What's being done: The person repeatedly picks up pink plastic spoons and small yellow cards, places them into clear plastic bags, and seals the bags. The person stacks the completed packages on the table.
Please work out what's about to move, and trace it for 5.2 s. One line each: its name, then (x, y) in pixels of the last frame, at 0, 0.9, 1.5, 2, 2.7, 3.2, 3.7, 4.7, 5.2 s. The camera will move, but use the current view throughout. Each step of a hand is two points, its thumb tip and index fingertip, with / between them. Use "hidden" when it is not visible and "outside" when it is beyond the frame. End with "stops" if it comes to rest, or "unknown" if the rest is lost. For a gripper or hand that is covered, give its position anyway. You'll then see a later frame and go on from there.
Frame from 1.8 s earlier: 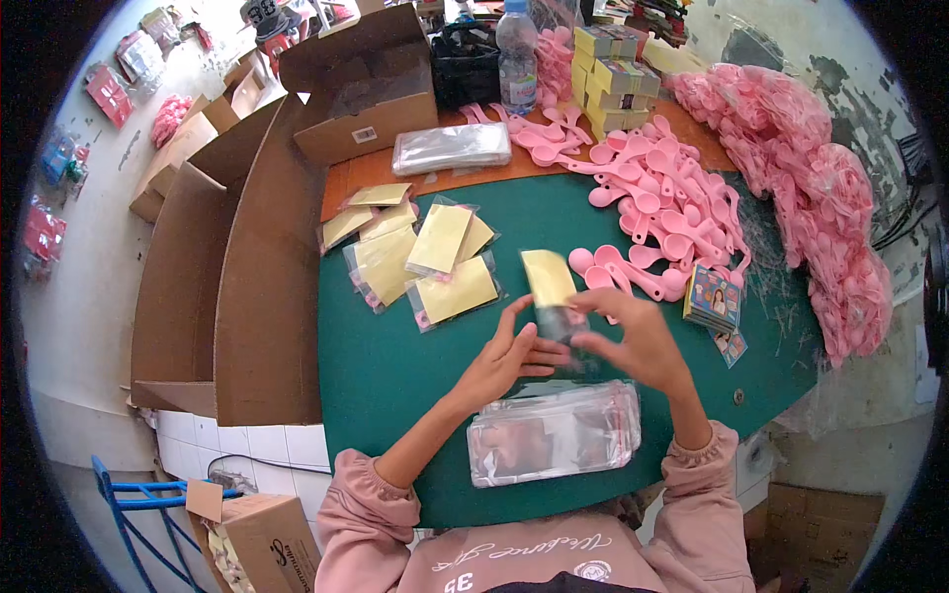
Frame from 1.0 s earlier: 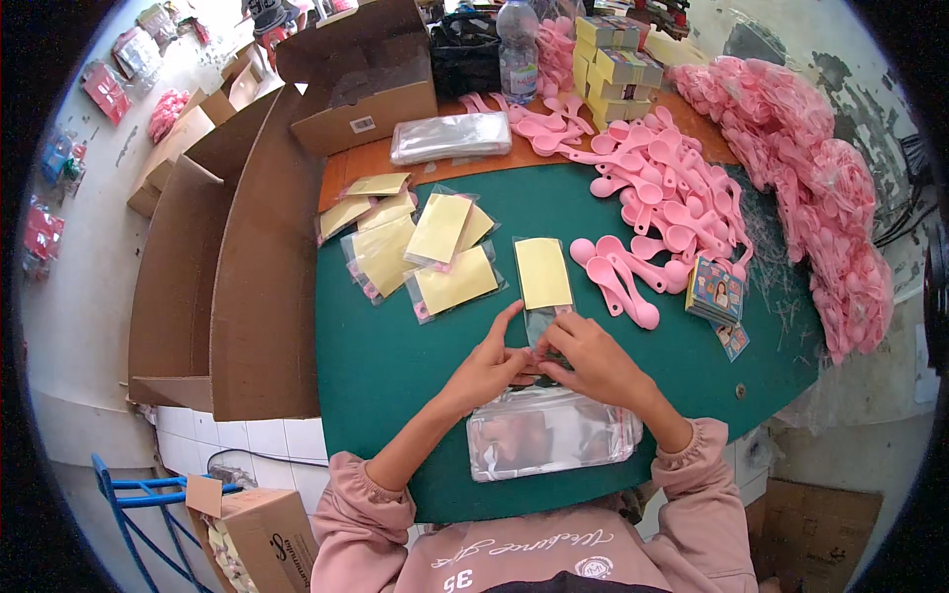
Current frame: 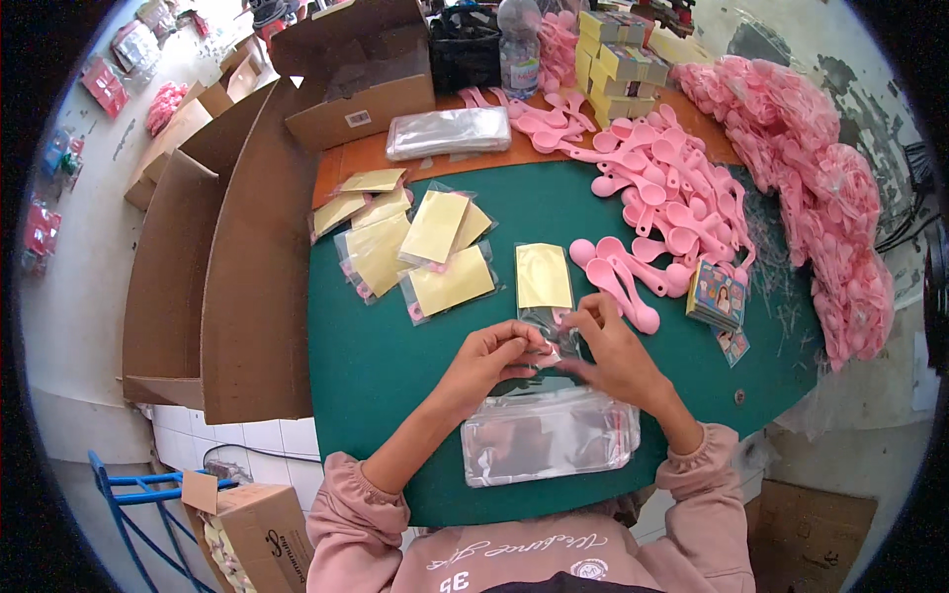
clear packet with yellow card and pink spoon: (544, 291) (547, 300) (511, 290) (486, 282) stops
pink plastic spoon: (611, 285) (611, 285) (603, 283) (650, 286) (647, 406) (630, 390) (560, 414) (536, 378) (537, 367)
clear plastic bag: hidden hidden hidden (558, 418) (555, 412) (554, 400) (561, 390) (559, 350) (556, 348)
picture card with yellow back: hidden hidden hidden hidden hidden hidden (720, 302) (715, 284) (655, 302)
left hand: (523, 340)/(536, 344) (528, 346)/(522, 338) (496, 336)/(498, 292) (580, 411)/(577, 392) (570, 396)/(562, 379) (574, 393)/(578, 371) (579, 358)/(589, 373) (572, 326)/(580, 329) (572, 324)/(576, 329)
right hand: (569, 364)/(571, 318) (574, 335)/(579, 334) (599, 322)/(602, 299) (658, 302)/(658, 291) (665, 391)/(676, 378) (663, 365)/(693, 353) (657, 393)/(623, 360) (741, 287)/(739, 284) (674, 302)/(675, 291)

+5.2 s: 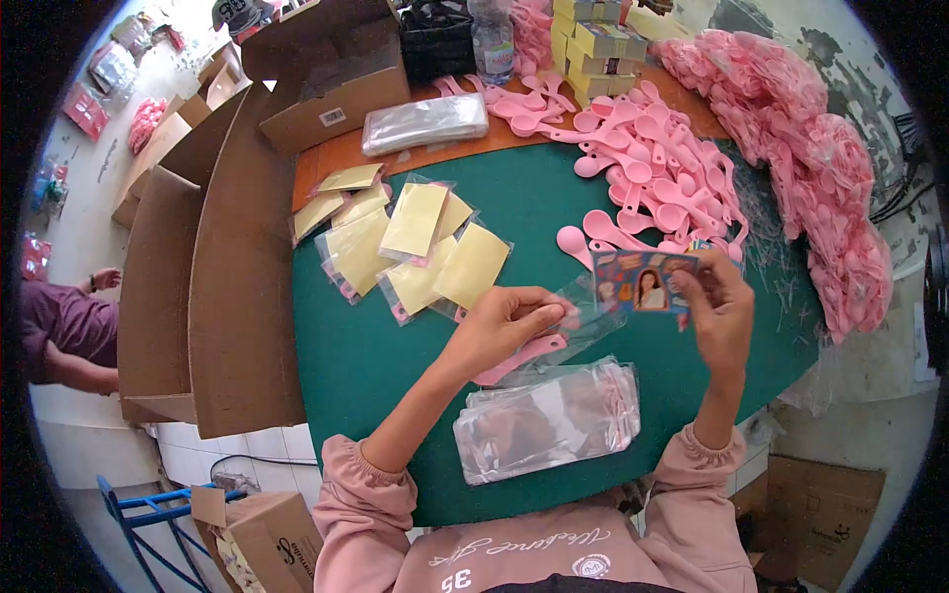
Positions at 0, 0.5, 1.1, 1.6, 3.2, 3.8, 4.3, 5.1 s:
pink plastic spoon: (520, 359) (520, 360) (547, 370) (551, 366) (531, 335) (548, 328) (563, 323) (568, 328)
clear plastic bag: (546, 335) (547, 341) (560, 353) (564, 346) (539, 299) (539, 292) (545, 295) (548, 291)
picture card with yellow back: (645, 282) (613, 314) (580, 335) (564, 338) (537, 283) (539, 276) (543, 279) (548, 284)
left hand: (560, 310)/(566, 315) (558, 315)/(561, 322) (572, 342)/(573, 290) (548, 360)/(552, 336) (527, 351)/(515, 289) (531, 344)/(490, 274) (537, 343)/(537, 288) (532, 344)/(529, 333)
right hand: (667, 281)/(666, 269) (645, 302)/(643, 294) (583, 349)/(588, 332) (597, 339)/(597, 330) (550, 373)/(548, 347) (537, 376)/(542, 363) (709, 258)/(713, 248) (580, 335)/(583, 328)

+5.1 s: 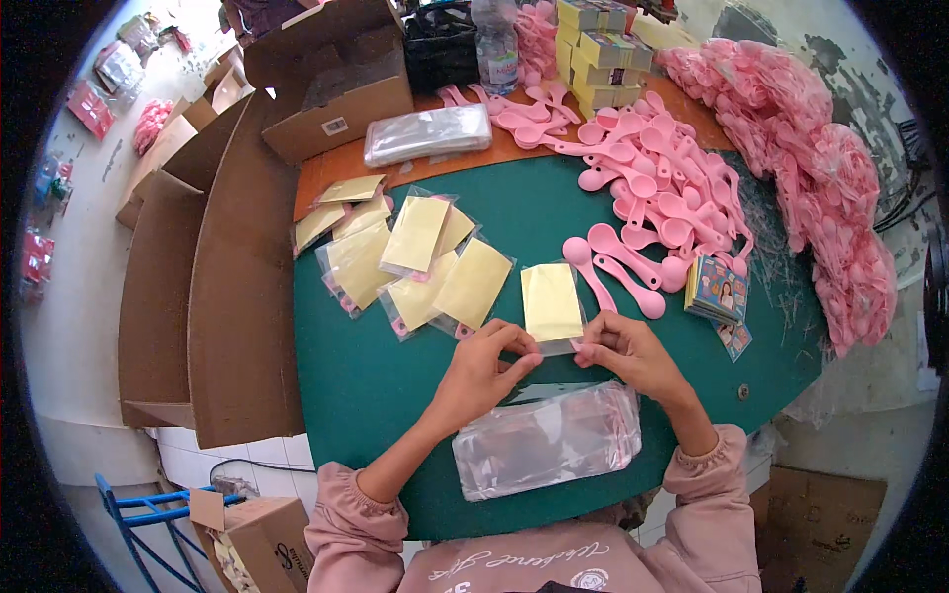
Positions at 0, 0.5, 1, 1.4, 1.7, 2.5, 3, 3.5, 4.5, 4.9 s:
clear plastic bag: (552, 308) (550, 310) (467, 269) stops
picture card with yellow back: (552, 301) (550, 304) (467, 264) stops
pink plastic spoon: (590, 274) (590, 274) (591, 274) (626, 304) (654, 328) (632, 367) (614, 375) (542, 378) (517, 370) (537, 389)
clear plastic bag: hidden hidden hidden (557, 427) (555, 426) (541, 399) (546, 389) (555, 362) (540, 350) (554, 378)
picture card with yellow back: hidden hidden hidden hidden hidden hidden hidden (718, 290) (623, 322) (581, 370)
left hand: (534, 362)/(531, 350) (532, 354)/(522, 333) (451, 316)/(454, 279) (576, 419)/(569, 388) (571, 419)/(569, 397) (566, 389)/(559, 364) (571, 384)/(573, 354) (567, 337)/(579, 349) (555, 322)/(571, 330) (566, 354)/(575, 341)
right hand: (583, 353)/(586, 345) (581, 337)/(592, 323) (614, 313)/(621, 290) (671, 287)/(666, 285) (708, 333)/(707, 321) (690, 348)/(699, 336) (664, 349)/(672, 336) (646, 376)/(615, 340) (657, 303)/(664, 295) (608, 352)/(620, 338)

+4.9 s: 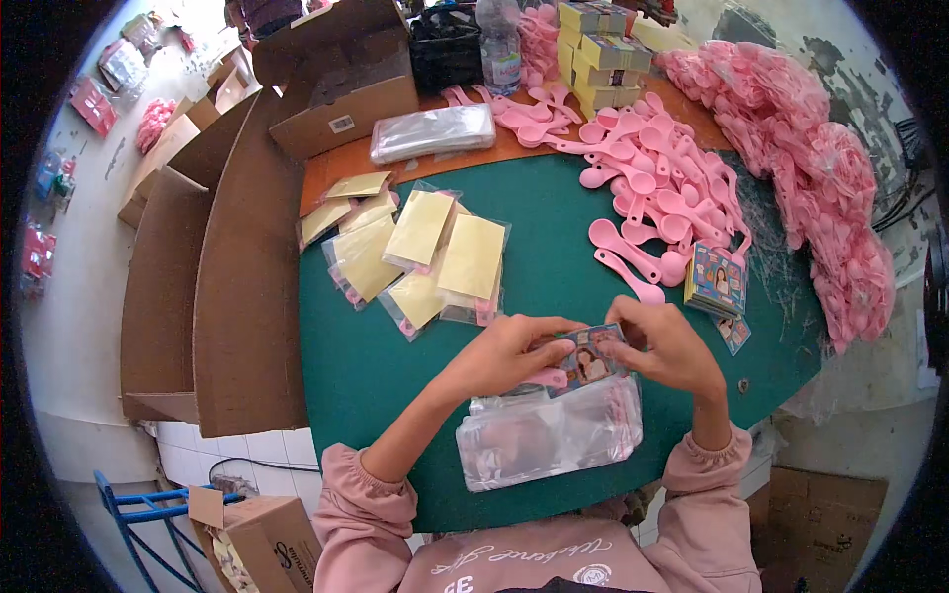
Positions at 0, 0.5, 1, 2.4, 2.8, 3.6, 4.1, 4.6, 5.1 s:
pink plastic spoon: (540, 378) (549, 381) (573, 343) (572, 296) (570, 299) (566, 304) (575, 322) (572, 324) (521, 306)
clear plastic bag: (556, 368) (567, 364) (582, 333) (557, 273) (552, 283) (552, 281) (556, 285) (555, 286) (508, 267)
picture card with yellow back: (583, 357) (578, 345) (576, 325) (554, 255) (552, 268) (550, 264) (556, 279) (554, 280) (508, 261)
left hand: (568, 345)/(576, 332) (570, 357)/(572, 302) (540, 348)/(555, 289) (525, 324)/(519, 290) (537, 336)/(534, 298) (536, 329)/(550, 318) (539, 335)/(533, 331) (538, 332)/(529, 314) (555, 383)/(549, 353)
right hand: (608, 342)/(620, 329) (583, 360)/(598, 342) (614, 324)/(622, 320) (561, 356)/(562, 344) (554, 363)/(557, 352) (592, 351)/(596, 305) (581, 327)/(590, 325) (577, 322)/(589, 309) (617, 276)/(620, 252)

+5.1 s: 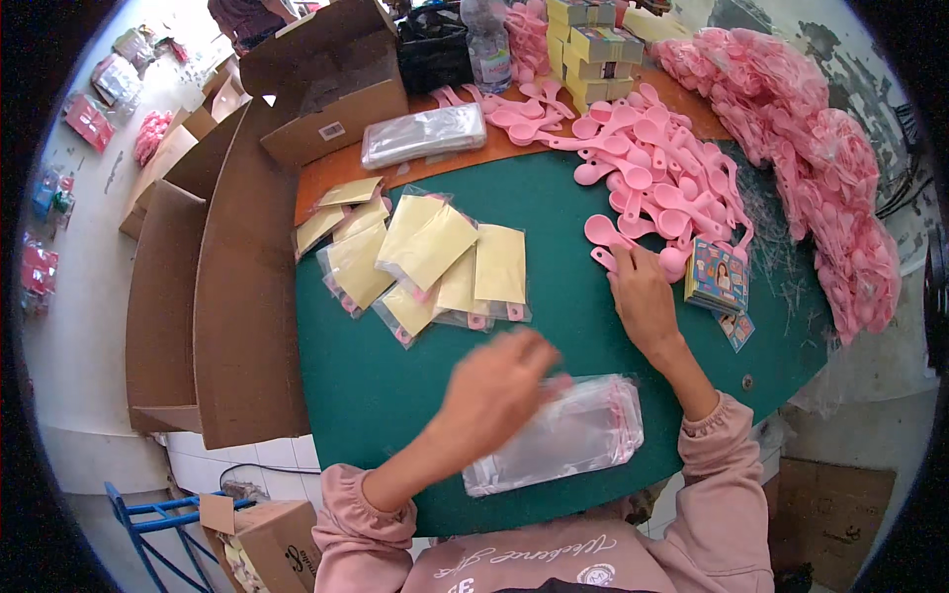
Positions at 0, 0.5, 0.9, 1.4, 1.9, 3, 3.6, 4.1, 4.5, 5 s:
pink plastic spoon: (614, 265) (633, 308) (635, 370) (623, 336) (599, 348) (510, 363) (511, 365) (537, 386) (527, 379) (519, 373)
clear plastic bag: (559, 427) (553, 425) (543, 393) (534, 379) (540, 363) (537, 331) (529, 346) (551, 361) (557, 349) (550, 342)
picture card with yellow back: hidden hidden hidden hidden (714, 273) (735, 269) (600, 318) (569, 347) (553, 351) (541, 345)
left hand: (551, 388)/(544, 357) (568, 405)/(564, 392) (566, 387)/(556, 376) (565, 368)/(566, 348) (565, 347)/(579, 350) (540, 307)/(562, 320) (544, 319)/(552, 330) (568, 349)/(571, 287) (561, 333)/(573, 294) (549, 326)/(556, 287)
right hand: (614, 274)/(616, 249) (639, 287)/(644, 243) (651, 344)/(653, 322) (657, 315)/(672, 292) (629, 319)/(653, 299) (760, 277)/(770, 273) (643, 305)/(641, 297) (583, 363)/(571, 318) (761, 191)/(762, 170) (621, 301)/(616, 269)

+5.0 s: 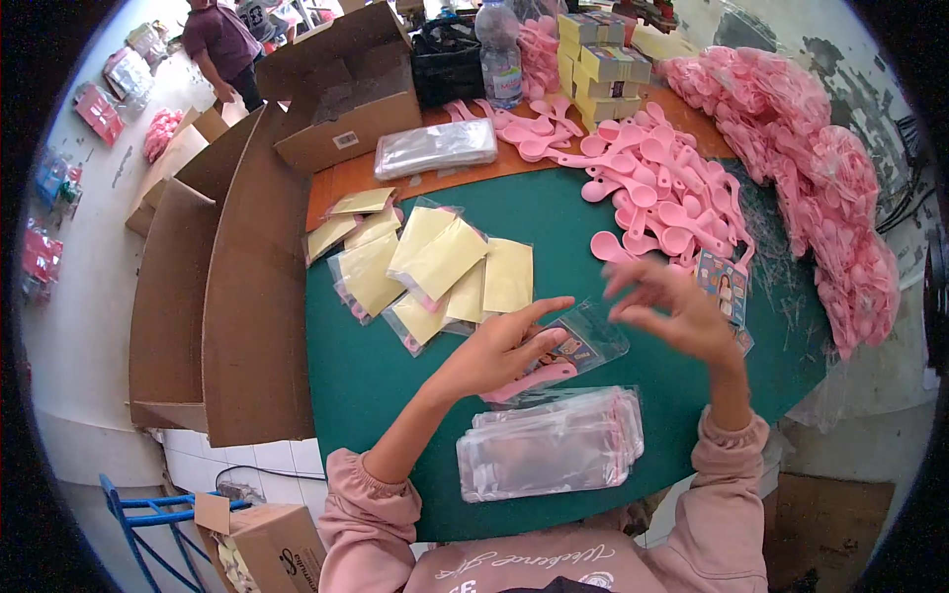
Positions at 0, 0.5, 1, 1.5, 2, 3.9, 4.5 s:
pink plastic spoon: (529, 381) (550, 368) (585, 341) (571, 308) (578, 312) (597, 334) (593, 342)
clear plastic bag: (560, 351) (559, 356) (601, 331) (567, 282) (569, 285) (582, 303) (578, 303)
picture card with yellow back: (552, 354) (562, 347) (585, 323) (573, 265) (573, 269) (582, 289) (578, 295)
left hand: (560, 336)/(568, 299) (553, 358)/(550, 296) (544, 358)/(554, 291) (537, 342)/(525, 299) (536, 350)/(524, 300) (559, 355)/(562, 335) (555, 344)/(547, 324)
right hand: (631, 314)/(627, 283) (585, 349)/(590, 334) (618, 324)/(624, 316) (578, 357)/(575, 327) (578, 361)/(576, 353) (606, 348)/(608, 332) (605, 334)/(611, 329)

